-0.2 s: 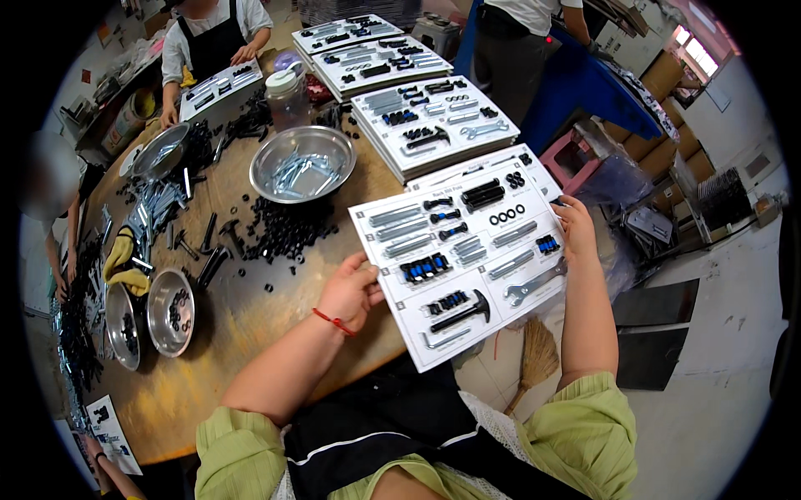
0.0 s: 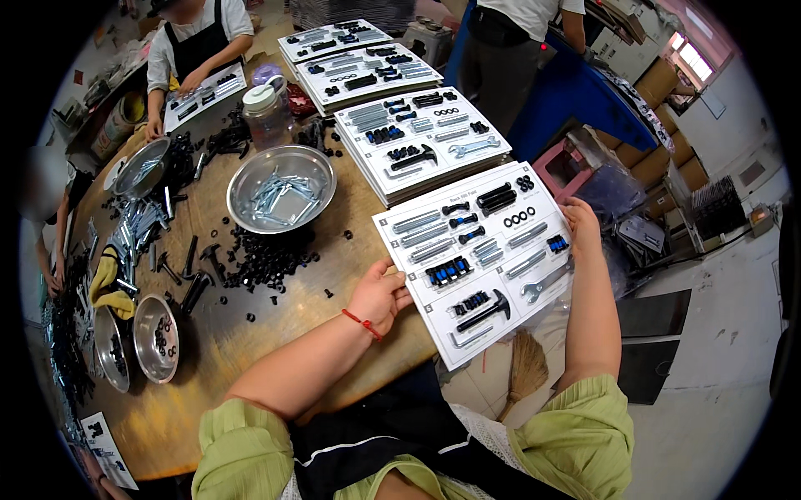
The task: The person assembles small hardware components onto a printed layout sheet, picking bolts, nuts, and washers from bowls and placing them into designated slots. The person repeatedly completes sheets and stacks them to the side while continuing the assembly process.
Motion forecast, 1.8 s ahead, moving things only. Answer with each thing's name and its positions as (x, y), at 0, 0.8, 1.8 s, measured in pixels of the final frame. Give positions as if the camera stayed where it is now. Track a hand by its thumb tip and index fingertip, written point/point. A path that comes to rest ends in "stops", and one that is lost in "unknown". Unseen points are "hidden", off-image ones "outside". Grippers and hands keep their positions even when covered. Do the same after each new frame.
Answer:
white layout sheet filled with hardware: (477, 261) (500, 252) hidden
left hand: (404, 273)/(404, 258) (387, 299)/(380, 286) (240, 360)/(241, 366)
right hand: (567, 206)/(565, 196) (562, 199)/(561, 189) (257, 75)/(259, 74)

